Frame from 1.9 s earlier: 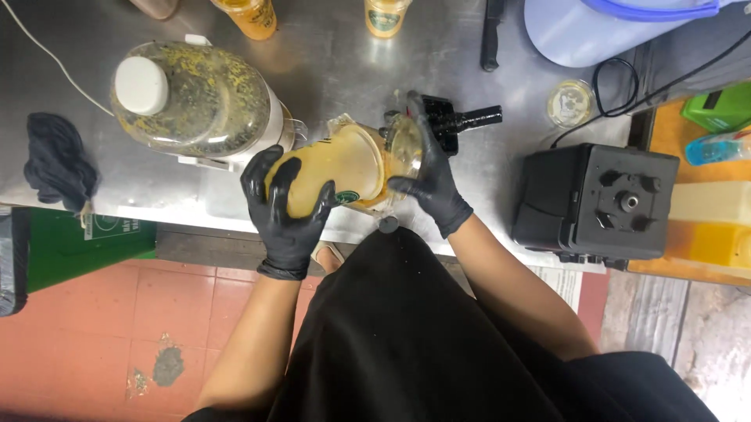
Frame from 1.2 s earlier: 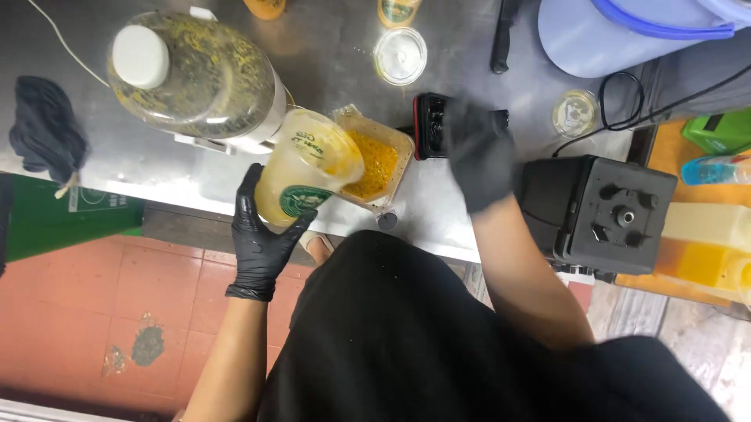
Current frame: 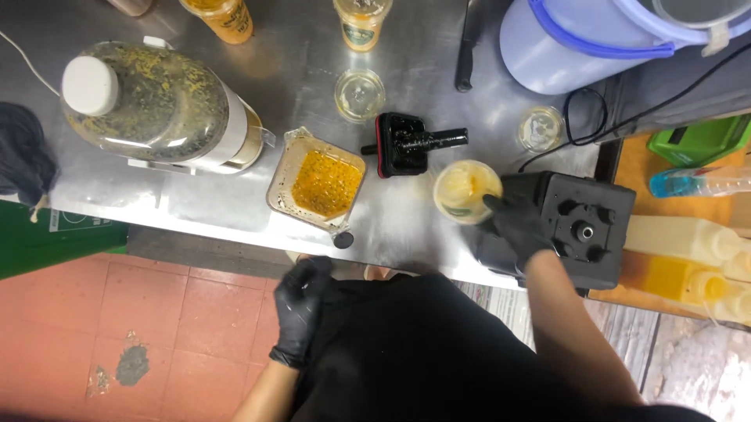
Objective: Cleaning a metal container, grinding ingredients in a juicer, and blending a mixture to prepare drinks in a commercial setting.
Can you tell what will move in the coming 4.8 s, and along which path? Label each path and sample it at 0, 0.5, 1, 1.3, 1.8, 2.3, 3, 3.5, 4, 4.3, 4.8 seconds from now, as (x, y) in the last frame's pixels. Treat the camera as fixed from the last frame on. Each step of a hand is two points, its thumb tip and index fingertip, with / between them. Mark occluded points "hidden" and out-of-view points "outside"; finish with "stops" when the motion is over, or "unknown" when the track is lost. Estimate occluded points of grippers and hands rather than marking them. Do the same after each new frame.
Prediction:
clear plastic cup with green logo and pulp residue: (467, 192) (462, 173) stops
clear blender jar: (318, 183) (319, 184) (341, 203) (459, 172) (727, 39) (744, 7) outside outside outside outside (739, 214)
black blender lid with tamper: (402, 144) (402, 144) (402, 144) (402, 144) (402, 144) (402, 144) (402, 144) (402, 144) (402, 144) (402, 144) (412, 129)
clear plastic measuring jug: (698, 9) (698, 9) (698, 9) outside outside outside outside outside outside stops
left hand: (331, 273)/(329, 262) (340, 224)/(352, 227) (313, 250)/(323, 250) (365, 245)/(378, 236) (550, 102)/(546, 101) (619, 26)/(591, 58) (658, 20)/(630, 50) (674, 32)/(643, 64) (722, 171)/(714, 172) (725, 243)/(707, 250) (421, 133)/(416, 124)
right hand: (486, 200)/(482, 201) (500, 186)/(496, 182) (707, 32)/(717, 13) outside outside outside outside outside outside outside outside

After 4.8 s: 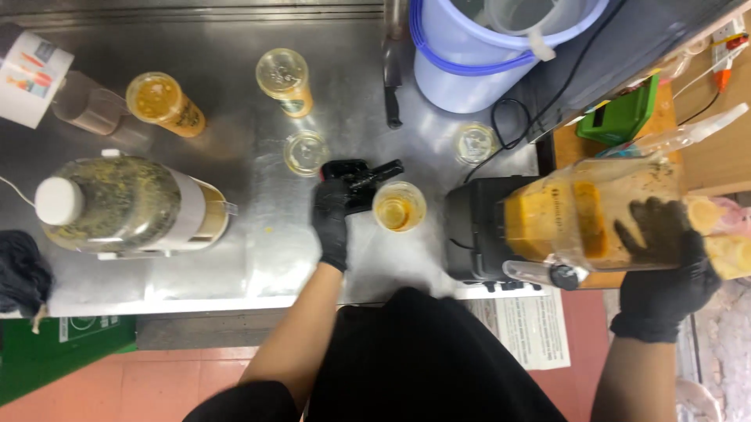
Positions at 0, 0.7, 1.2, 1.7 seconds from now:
clear blender jar: (593, 216) (586, 206) (689, 250) (694, 280)
black blender lid with tamper: (350, 184) (327, 168) (717, 188) (704, 208)
left hand: (347, 190)/(342, 183) (310, 181)/(324, 160) (680, 249)/(714, 175) (693, 280)/(718, 213)
right hand: (694, 236)/(672, 205) (701, 231)/(674, 192) (702, 245)/(661, 221) (502, 286)/(491, 287)

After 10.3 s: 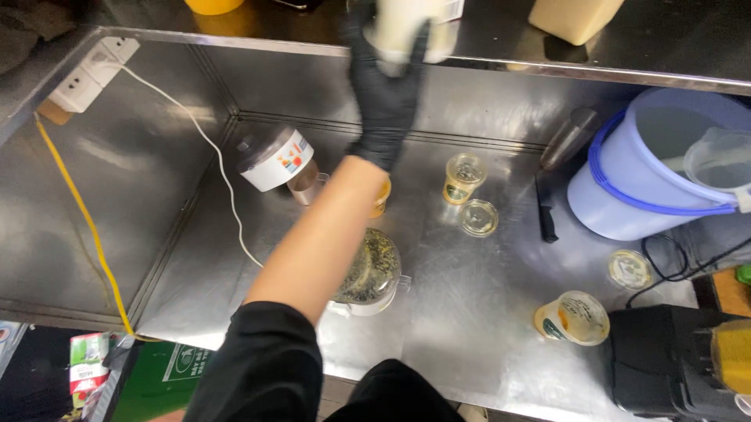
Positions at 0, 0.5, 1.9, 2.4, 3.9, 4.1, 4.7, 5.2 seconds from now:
left hand: (424, 27)/(376, 2) (537, 17)/outside outside outside outside outside outside outside

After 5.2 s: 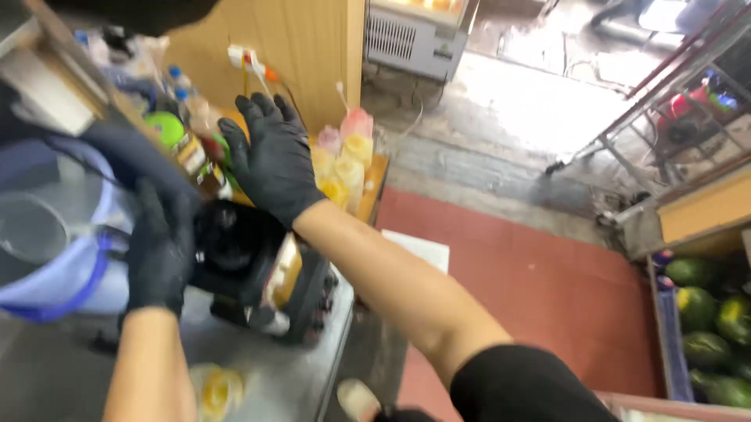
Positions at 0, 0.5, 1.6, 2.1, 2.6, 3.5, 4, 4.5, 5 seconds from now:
clear blender jar: (282, 279) (282, 279) (282, 279) (282, 279) (282, 279) (282, 279) (282, 279) (283, 258) (251, 255)
black blender lid with tamper: (235, 249) (235, 249) (235, 249) (235, 249) (235, 249) (235, 249) (235, 249) (240, 227) (187, 222)
left hand: (173, 196)/(132, 173) (213, 223)/(188, 192) (189, 184)/(149, 143) (198, 205)/(155, 187) (195, 202)/(160, 189) (190, 207)/(184, 192) (270, 265)/(250, 215) (284, 276)/(258, 214) (222, 245)/(195, 200)
right hand: (229, 150)/(245, 126) (235, 197)/(245, 178) (229, 182)/(240, 184) (195, 160)/(203, 129) (209, 153)/(220, 133) (225, 160)/(225, 185) (357, 283)/(352, 300) (260, 317)/(262, 293) (252, 302)/(256, 293)

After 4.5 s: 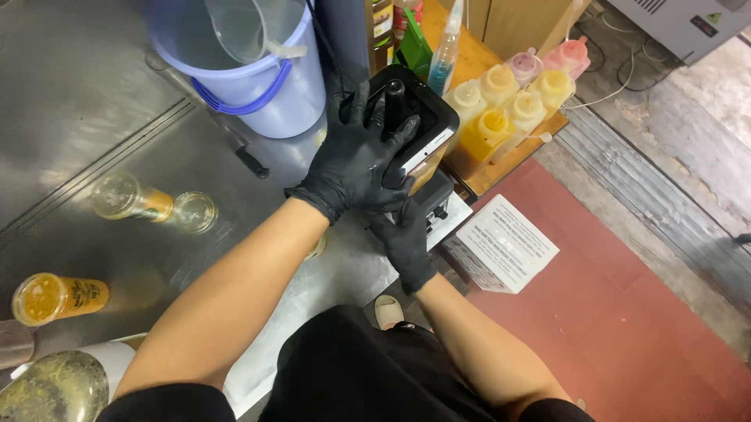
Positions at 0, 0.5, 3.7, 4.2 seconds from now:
clear blender jar: (425, 168) (396, 149) hidden (150, 333)
black blender lid with tamper: (401, 115) (384, 82) (156, 282) (156, 282)
white juicer with clear cover: (65, 384) (65, 384) outside outside
left hand: (407, 185)/(415, 111) (386, 124)/(383, 64) (29, 416)/outside (25, 405)/outside
right hand: (366, 211)/(375, 190) (363, 193)/(370, 187) unknown

